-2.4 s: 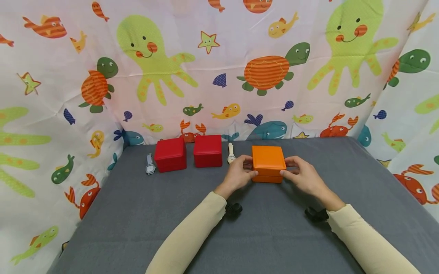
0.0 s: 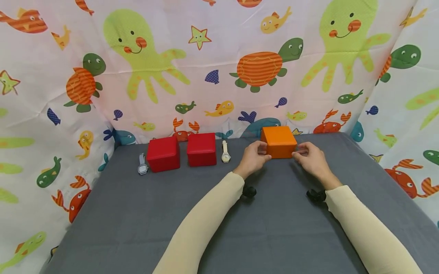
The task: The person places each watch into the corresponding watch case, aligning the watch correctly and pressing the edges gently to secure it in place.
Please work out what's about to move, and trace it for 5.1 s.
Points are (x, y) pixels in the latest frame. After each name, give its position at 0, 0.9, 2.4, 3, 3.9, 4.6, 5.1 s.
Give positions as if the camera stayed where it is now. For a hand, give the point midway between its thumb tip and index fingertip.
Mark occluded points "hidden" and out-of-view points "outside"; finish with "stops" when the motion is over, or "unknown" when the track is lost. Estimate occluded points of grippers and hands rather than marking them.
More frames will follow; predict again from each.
red watch box: (202, 149) (202, 149) (201, 149) (201, 150) (202, 157) (203, 161) (203, 161)
left hand: (270, 151) (238, 164) (193, 151) (193, 151) (194, 163) (195, 169) (195, 170)
right hand: (296, 150) (263, 161) (216, 151) (214, 151) (216, 159) stops

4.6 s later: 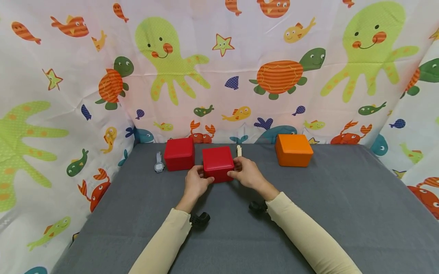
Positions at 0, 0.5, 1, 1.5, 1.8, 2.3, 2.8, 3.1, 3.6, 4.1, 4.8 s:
right hand: (232, 167) (231, 166) (231, 165) (227, 168) (227, 169) (228, 170) (228, 171) (228, 170) (228, 161) (224, 153) (223, 141)

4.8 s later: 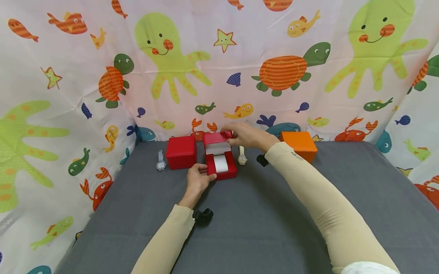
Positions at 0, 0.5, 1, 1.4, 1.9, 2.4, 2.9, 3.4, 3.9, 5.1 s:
cream-strapped wristwatch: (242, 159) (242, 159) (242, 159) (242, 159) (242, 159) (242, 159) (248, 160) (247, 159) (246, 158) (253, 164)
left hand: (213, 170) (213, 170) (213, 170) (213, 171) (213, 170) (217, 163) (222, 163) (222, 164) (223, 164) (226, 162)
right hand: (226, 138) (225, 132) (226, 131) (225, 132) (235, 135) (243, 145) (243, 152) (243, 156) (243, 155) (246, 158)

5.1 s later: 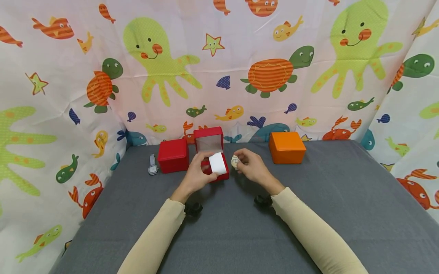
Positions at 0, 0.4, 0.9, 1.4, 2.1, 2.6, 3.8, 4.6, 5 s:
cream-strapped wristwatch: (235, 161) (235, 159) (231, 165) (230, 167) (229, 162) (230, 161) (224, 160) (227, 171) (227, 171)
white watch cushion: (217, 164) (223, 168) (223, 171) (220, 168) (220, 164) (220, 163) (217, 159) (222, 166) (221, 166)
right hand: (237, 159) (237, 157) (235, 162) (233, 165) (230, 164) (231, 163) (229, 163) (231, 166) (230, 167)

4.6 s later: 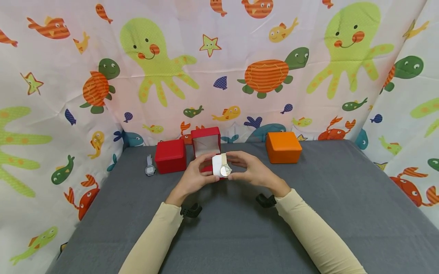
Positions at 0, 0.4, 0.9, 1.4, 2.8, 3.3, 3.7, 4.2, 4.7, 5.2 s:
white watch cushion: (219, 165) (219, 166) (219, 167) (220, 169) (224, 172) (223, 168) (223, 170) stops
left hand: (219, 164) (219, 164) (219, 166) (220, 168) (223, 170) (222, 167) (222, 169) (223, 171) stops
right hand: (229, 165) (228, 166) (228, 168) (228, 171) (225, 174) (226, 170) (224, 174) (224, 174) (225, 172) (226, 170)

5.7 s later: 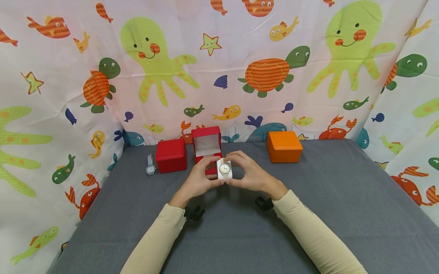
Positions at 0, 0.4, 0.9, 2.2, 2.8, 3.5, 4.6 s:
cream-strapped wristwatch: (224, 168) (222, 168) (215, 164) (211, 162) stops
white watch cushion: (224, 170) (222, 171) (216, 167) (211, 165) stops
left hand: (224, 169) (222, 168) (216, 165) (211, 164) (210, 163) (205, 164) (203, 168)
right hand: (227, 171) (226, 171) (220, 167) (215, 164) (214, 163) (219, 144) (215, 138)

